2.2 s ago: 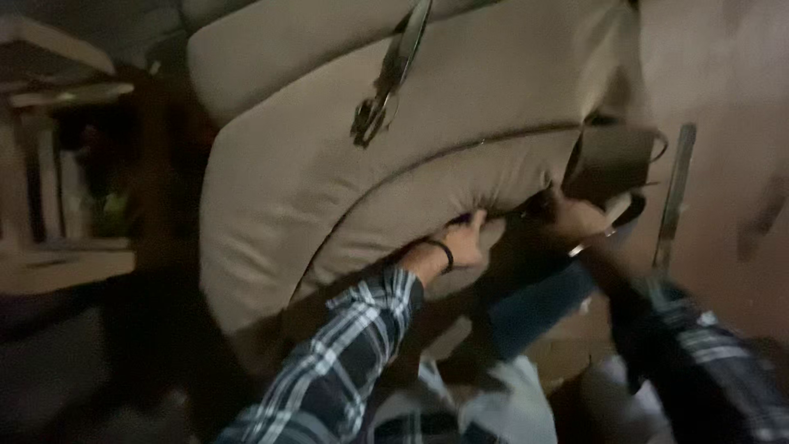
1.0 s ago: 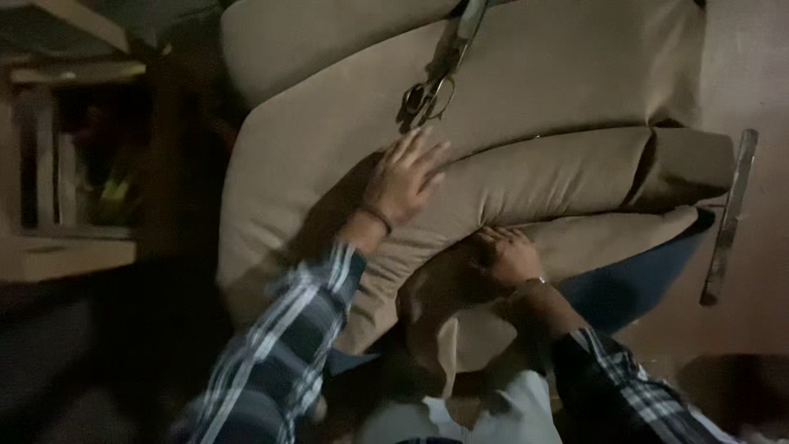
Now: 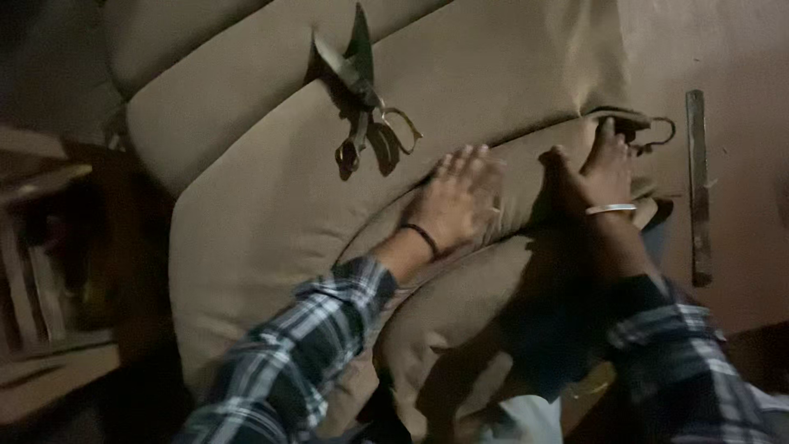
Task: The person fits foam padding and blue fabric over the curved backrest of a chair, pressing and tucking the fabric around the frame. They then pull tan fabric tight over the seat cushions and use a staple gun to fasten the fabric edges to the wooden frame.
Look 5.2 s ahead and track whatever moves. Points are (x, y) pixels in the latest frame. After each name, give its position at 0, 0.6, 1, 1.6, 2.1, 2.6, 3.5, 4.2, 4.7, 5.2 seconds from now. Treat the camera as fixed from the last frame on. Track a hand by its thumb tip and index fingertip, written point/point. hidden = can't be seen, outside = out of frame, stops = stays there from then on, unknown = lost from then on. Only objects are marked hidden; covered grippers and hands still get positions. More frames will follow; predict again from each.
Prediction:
tan upholstery fabric cover: (425, 216) (431, 219) (436, 209) (413, 213) (403, 219) (394, 220) (405, 215) (395, 224) stops
left hand: (497, 211)/(501, 160) (558, 218)/(583, 183) (577, 206)/(594, 149) (360, 329)/(329, 294) (350, 363)/(322, 329) (338, 318)/(317, 292) (397, 277)/(377, 243) (431, 309)/(427, 274) (441, 311)/(427, 271) (439, 313)/(431, 274)
right hand: (554, 150)/(610, 119) (609, 209)/(609, 191) (603, 202)/(617, 185) (624, 167)/(636, 143) (434, 315)/(422, 280) (387, 328)/(374, 302) (462, 261)/(448, 231) (484, 336)/(458, 298) (472, 326)/(457, 314) (481, 326)/(469, 310)

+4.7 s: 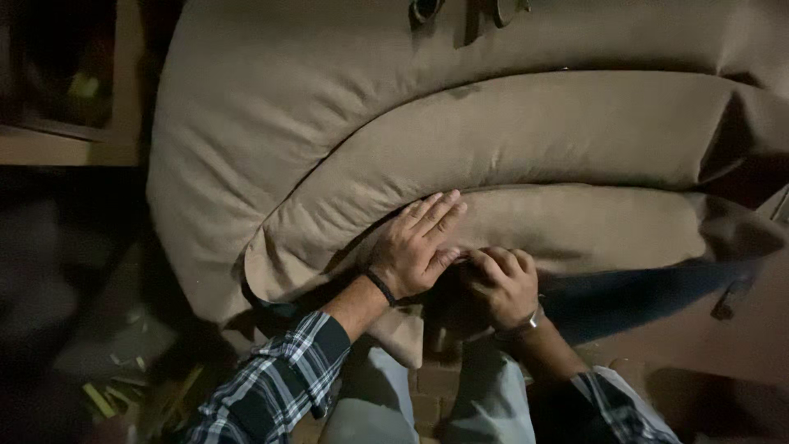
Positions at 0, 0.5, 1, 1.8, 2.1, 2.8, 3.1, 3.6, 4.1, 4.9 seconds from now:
tan upholstery fabric cover: (450, 142) (449, 140) (451, 141) (449, 141) (452, 140) (456, 139) (463, 138) (471, 142) (462, 148) (449, 146)
left hand: (457, 249)/(460, 203) (452, 251)/(461, 208) (455, 272)/(465, 234) (425, 219)/(433, 199) (434, 205)/(441, 194) (404, 210)/(400, 220) (392, 208)/(399, 210) (392, 238)/(398, 219) (576, 221)/(599, 164) (633, 300)/(650, 248)
right hand: (473, 279)/(464, 262) (483, 283)/(479, 262) (486, 299)/(479, 273) (504, 235)/(499, 208) (488, 210)/(489, 187) (436, 223)/(433, 202) (432, 220)/(436, 209) (590, 207)/(594, 191) (698, 240)/(722, 250) (683, 218)/(708, 204)

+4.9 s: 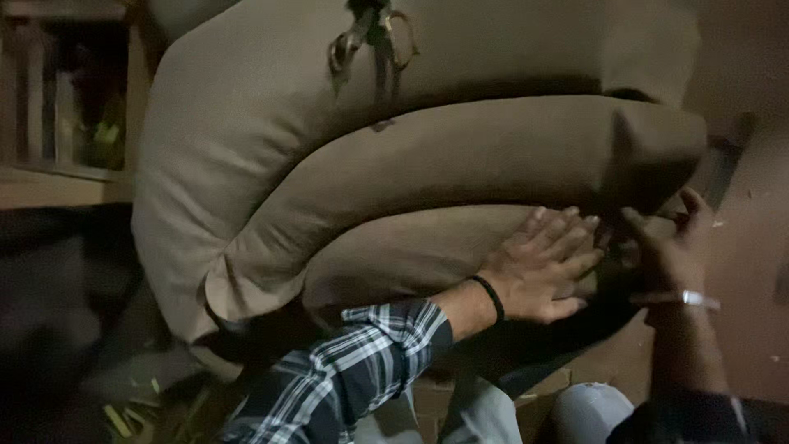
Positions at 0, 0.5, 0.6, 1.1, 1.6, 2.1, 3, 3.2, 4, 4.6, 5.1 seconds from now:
tan upholstery fabric cover: (401, 166) (395, 161) (393, 159) (395, 157) (376, 153) (364, 150) (411, 162) (405, 163) (308, 168) (352, 167) (357, 162)
left hand: (575, 305)/(589, 253) (489, 237)/(488, 216) (445, 220)/(450, 201) (427, 195)/(424, 204) (298, 173)/(287, 157) (281, 219)/(280, 204) (275, 233)/(280, 219) (276, 234)/(279, 220) (239, 256)/(245, 242) (274, 222)/(245, 173) (264, 270)/(233, 223)
right hand: (634, 221)/(660, 206) (621, 215)/(628, 210) (619, 212)/(625, 207) (633, 214)/(639, 211) (562, 140)/(593, 104) (341, 183)/(324, 152) (503, 130)/(512, 118) (426, 160)/(429, 144) (288, 243)/(284, 224) (289, 257)/(286, 239) (307, 253)/(303, 227)

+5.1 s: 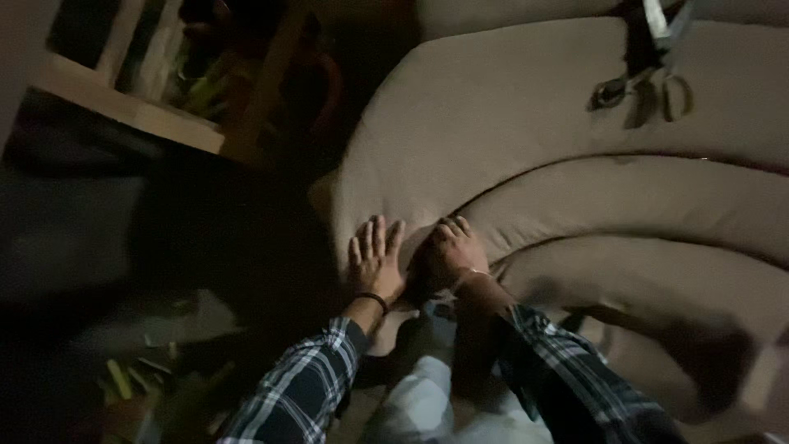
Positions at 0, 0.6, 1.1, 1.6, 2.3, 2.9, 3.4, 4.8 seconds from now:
tan upholstery fabric cover: (592, 197) (641, 169) stops
left hand: (406, 266)/(400, 217) (417, 265)/(410, 246) (532, 275)/(535, 260) (618, 327)/(617, 317) outside outside outside outside
right hand: (447, 260)/(446, 235) (582, 327)/(577, 314) (676, 424)/(671, 406) outside outside outside outside outside

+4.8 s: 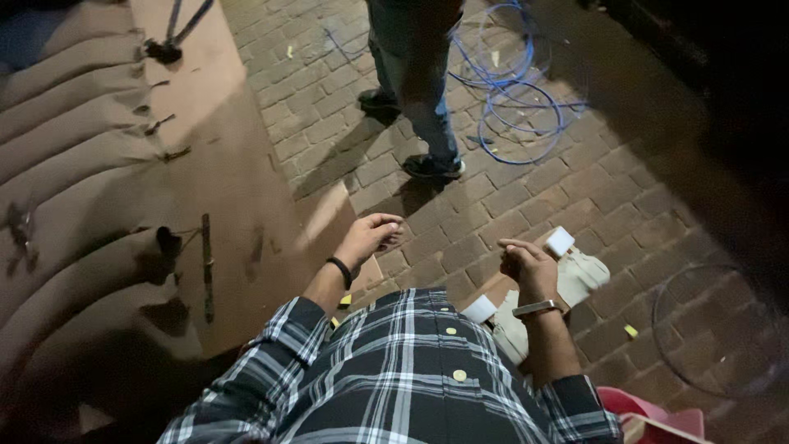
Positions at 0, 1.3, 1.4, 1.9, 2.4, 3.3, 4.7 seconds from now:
left hand: (395, 225)/(401, 221) (340, 260)/(349, 257) (339, 256)/(348, 255) (372, 243)/(380, 244) (494, 229)/(501, 228) (582, 103)/(586, 107) outside
right hand: (512, 246)/(505, 242) (434, 238)/(433, 245) (428, 233)/(427, 239) (474, 219)/(485, 223) (627, 260)/(630, 258) (711, 166)/(715, 166) outside

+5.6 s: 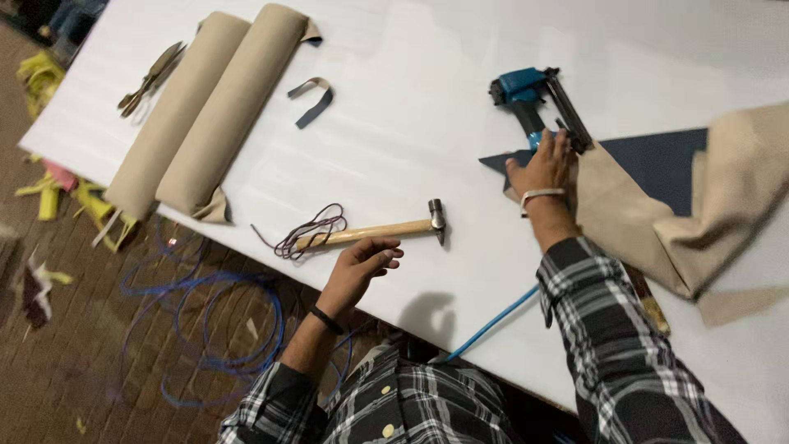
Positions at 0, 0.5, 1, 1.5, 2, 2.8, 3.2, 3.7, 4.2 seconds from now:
blue pneumatic staple gun: (535, 109) (514, 93) (310, 213) outside outside outside outside outside outside
blue air hose: (493, 323) (502, 307) (373, 333) outside outside outside outside hidden hidden
left hand: (388, 254)/(396, 245) (355, 258)/(361, 250) (322, 286)/(313, 265) outside outside outside outside outside outside
right hand: (510, 158)/(547, 127) (508, 119)/(533, 85) (354, 193)/(358, 207) (275, 382)/(259, 382) outside outside outside outside outside

